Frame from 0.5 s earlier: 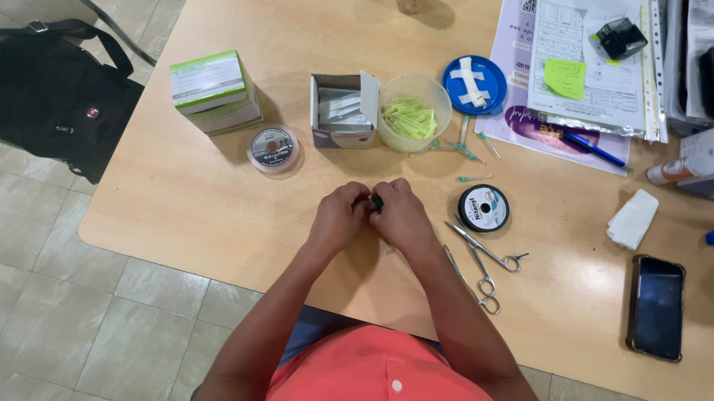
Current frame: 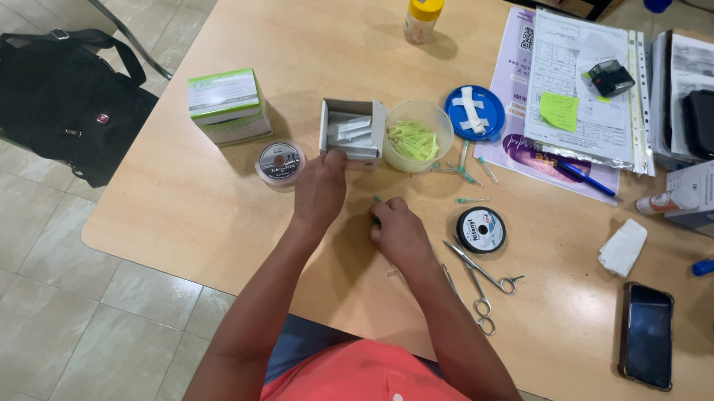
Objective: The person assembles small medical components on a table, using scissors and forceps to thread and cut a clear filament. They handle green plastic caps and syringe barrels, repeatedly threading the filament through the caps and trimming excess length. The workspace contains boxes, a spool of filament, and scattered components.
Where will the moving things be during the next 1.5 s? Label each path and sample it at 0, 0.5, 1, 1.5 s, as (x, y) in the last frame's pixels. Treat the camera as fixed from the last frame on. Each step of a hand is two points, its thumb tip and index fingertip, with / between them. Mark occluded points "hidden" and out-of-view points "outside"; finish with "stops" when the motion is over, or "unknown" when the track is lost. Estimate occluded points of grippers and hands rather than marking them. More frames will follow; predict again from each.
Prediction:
open cardboard box of needle packets: (351, 133) (352, 156) (341, 157) (353, 155)
small green plastic tool: (377, 209) (383, 214) (393, 221) (393, 221)
left hand: (341, 162)/(337, 162) (349, 196)/(343, 178) (370, 230)/(366, 212) (387, 216)/(387, 205)
right hand: (377, 228)/(374, 215) (379, 226)/(379, 220) (347, 167)/(340, 161) (394, 188)/(391, 184)

